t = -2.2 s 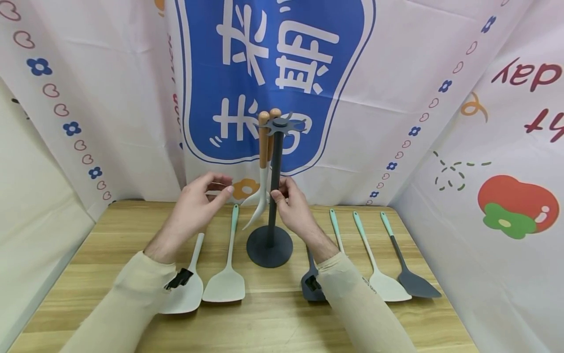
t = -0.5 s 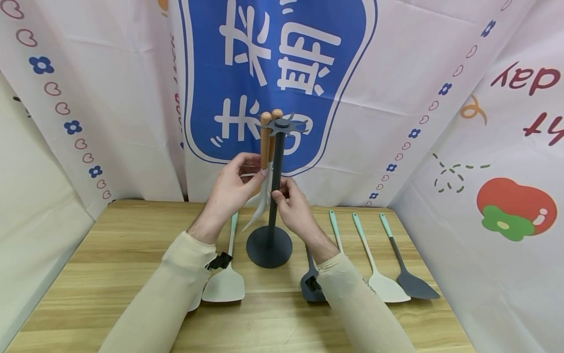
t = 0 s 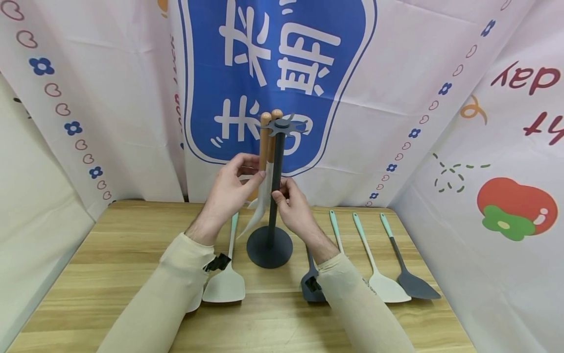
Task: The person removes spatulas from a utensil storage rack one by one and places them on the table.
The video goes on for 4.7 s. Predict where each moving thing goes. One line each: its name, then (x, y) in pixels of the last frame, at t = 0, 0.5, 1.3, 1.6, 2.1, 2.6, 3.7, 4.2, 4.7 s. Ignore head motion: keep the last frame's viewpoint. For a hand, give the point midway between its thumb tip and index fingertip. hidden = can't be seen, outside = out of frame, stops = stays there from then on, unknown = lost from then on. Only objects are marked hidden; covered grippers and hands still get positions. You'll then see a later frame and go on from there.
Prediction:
speckled white spatula with wooden handle: (263, 180) (258, 180) (246, 173) (238, 171) (221, 174) (204, 178) (169, 199) (162, 216) (162, 228)
left hand: (255, 167) (250, 165) (239, 155) (229, 154) (210, 153) (193, 155) (160, 175) (158, 191) (160, 203)

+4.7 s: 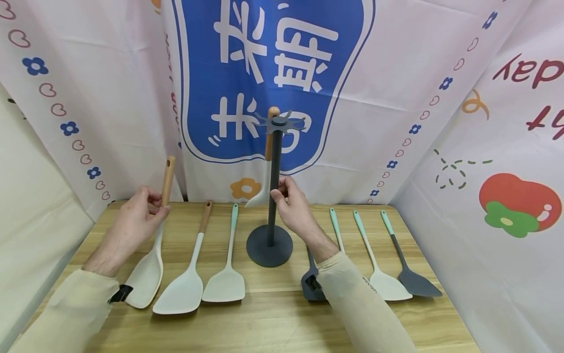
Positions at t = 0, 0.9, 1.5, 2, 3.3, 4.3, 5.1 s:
speckled white spatula with wooden handle: (160, 228) (159, 242) (161, 249) (161, 253) (161, 253) (161, 253) hidden
left hand: (158, 203) (158, 216) (161, 223) (164, 229) (165, 202) (186, 170) (219, 165)

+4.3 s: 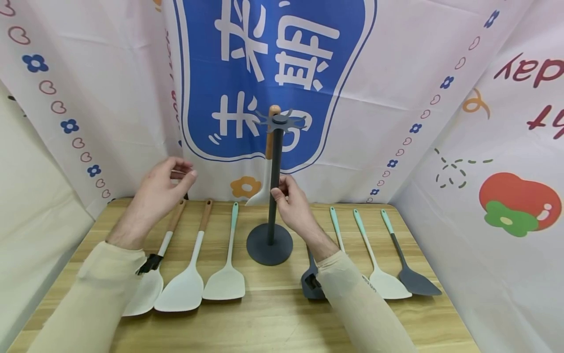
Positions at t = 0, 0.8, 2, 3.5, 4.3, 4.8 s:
white spatula with wooden handle: (269, 164) (269, 164) (268, 164) (254, 160) (234, 161) (213, 161)
left hand: (187, 168) (219, 163) (261, 158) (247, 150) (226, 147) (204, 142)

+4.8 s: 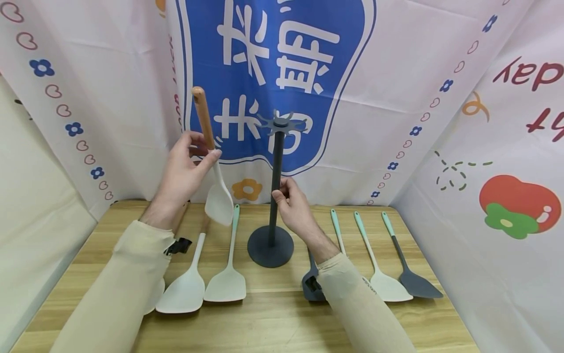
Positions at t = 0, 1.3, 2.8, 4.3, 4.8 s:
white spatula with wooden handle: (215, 163) (145, 173) (122, 218) (121, 251) (122, 254)
left hand: (206, 145) (134, 158) (118, 201) (126, 228) unknown

